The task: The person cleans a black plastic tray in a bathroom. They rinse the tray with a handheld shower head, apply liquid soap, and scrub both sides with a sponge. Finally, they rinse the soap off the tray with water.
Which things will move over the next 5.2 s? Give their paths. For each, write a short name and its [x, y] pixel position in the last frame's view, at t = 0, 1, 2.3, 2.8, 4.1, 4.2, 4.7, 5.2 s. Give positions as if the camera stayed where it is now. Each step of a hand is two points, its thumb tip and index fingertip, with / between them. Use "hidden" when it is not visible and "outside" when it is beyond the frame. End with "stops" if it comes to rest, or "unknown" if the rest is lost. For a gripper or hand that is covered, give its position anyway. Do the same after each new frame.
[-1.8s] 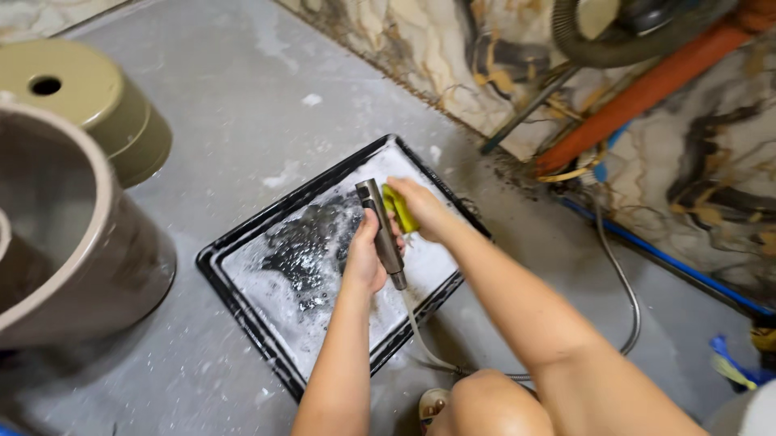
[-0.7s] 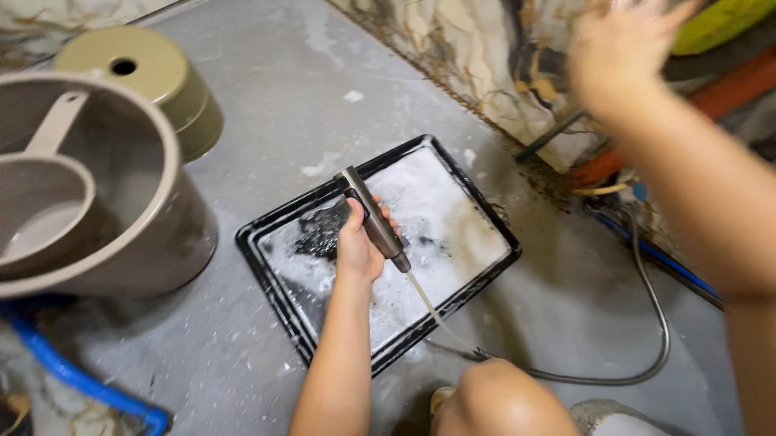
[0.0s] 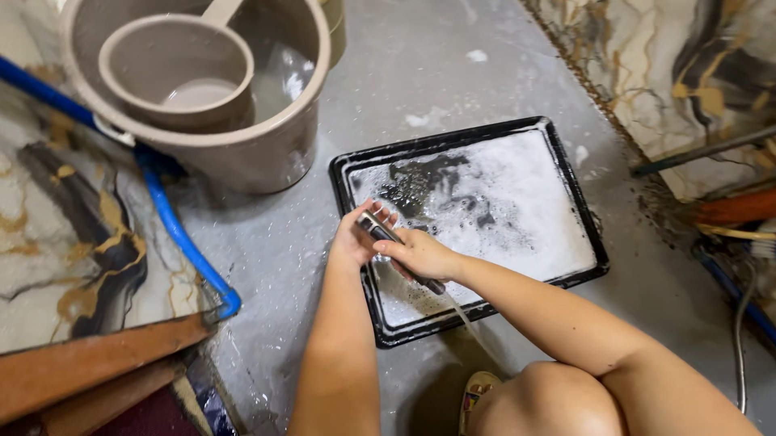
black plastic tray: [467, 225] [467, 225] [483, 171] [474, 165] [476, 193] [483, 186] [541, 185] [527, 166]
metal handheld shower head with hose: [398, 251] [464, 172] [402, 251] [440, 262] [503, 212] [513, 192] [547, 140] [642, 161]
left hand: [368, 201]/[377, 206] [361, 271]/[358, 269] [367, 212]/[366, 218] [360, 213]/[357, 219] [393, 218]/[387, 214] [403, 213]/[398, 209] [466, 210]/[462, 207] [450, 204]/[447, 202]
right hand: [379, 245]/[391, 257] [444, 173]/[460, 185] [399, 250]/[406, 260] [429, 269]/[436, 270] [499, 222]/[496, 219] [507, 201]/[505, 200] [539, 149]/[533, 145] [644, 145]/[628, 162]

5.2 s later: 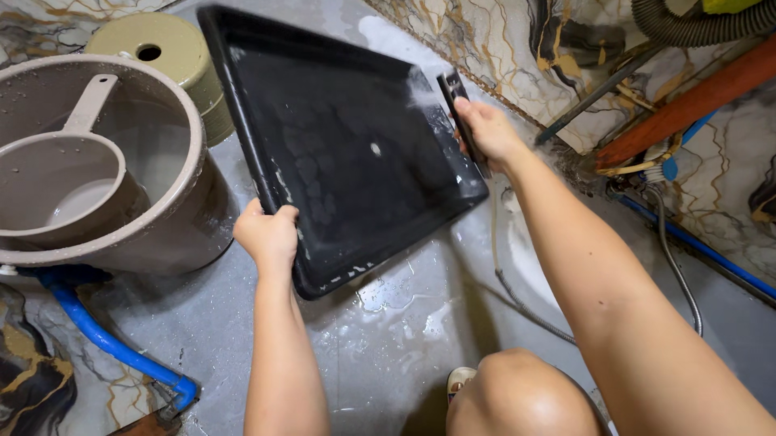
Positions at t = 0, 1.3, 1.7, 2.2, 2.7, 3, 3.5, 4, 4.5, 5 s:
black plastic tray: [346, 151] [350, 177] [350, 177] [346, 173] [323, 191] [323, 177] [313, 163] [333, 146] [332, 142] [326, 140]
metal handheld shower head with hose: [464, 119] [347, 266] [335, 281] [328, 267] [313, 197] [308, 256] [378, 236] [335, 264] [364, 260] [428, 248]
left hand: [290, 210]/[286, 209] [315, 222]/[323, 221] [280, 273]/[273, 274] [288, 278]/[285, 283] [248, 265]/[275, 243] [249, 252]/[274, 232] [248, 231]/[285, 214] [281, 227]/[312, 217] [317, 218]/[311, 218] [318, 221]/[315, 223]
right hand: [460, 103]/[455, 122] [335, 277]/[344, 269] [328, 299]/[337, 286] [313, 284]/[318, 268] [301, 215]/[312, 200] [299, 272]/[306, 255] [363, 250]/[379, 242] [323, 282]/[332, 264] [356, 276]/[363, 263] [422, 258]/[425, 250]

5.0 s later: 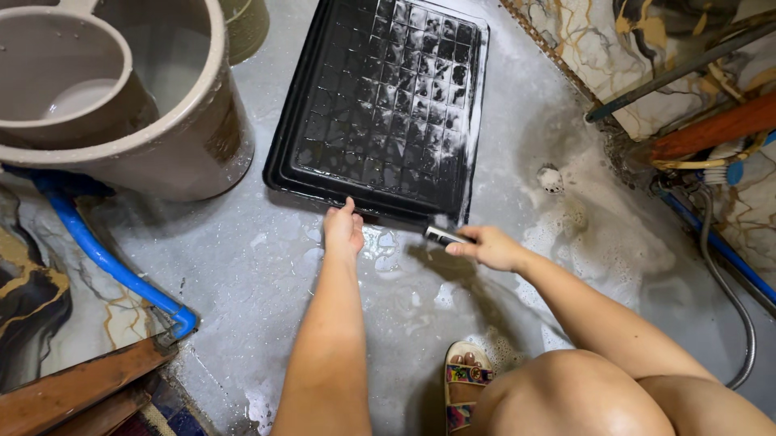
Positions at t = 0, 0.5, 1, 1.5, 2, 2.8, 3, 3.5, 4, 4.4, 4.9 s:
black plastic tray: [381, 109] [365, 120] [362, 129] [359, 135] [369, 138] [400, 131] [412, 180] [475, 238] [433, 203] [461, 282] [395, 393]
metal handheld shower head with hose: [458, 242] [443, 196] [397, 177] [400, 121] [410, 55] [498, 115] [463, 161] [405, 255] [388, 244] [391, 233] [416, 340]
left hand: [350, 196]/[346, 198] [343, 197]/[328, 219] [334, 205]/[326, 232] [327, 212]/[316, 242] [316, 225]/[322, 246] [313, 248]/[296, 253] [311, 253]/[292, 260] [304, 226]/[235, 258] [295, 228]/[284, 224] [297, 278]/[285, 262] [332, 309]/[332, 307]
right hand: [451, 250]/[454, 244] [436, 202]/[437, 198] [390, 189]/[392, 179] [393, 129]/[397, 134] [408, 33]/[399, 53] [494, 88]/[486, 113] [455, 142]/[448, 160] [398, 270]/[396, 263] [382, 260]/[379, 250] [384, 245]/[374, 241] [411, 344]/[410, 350]

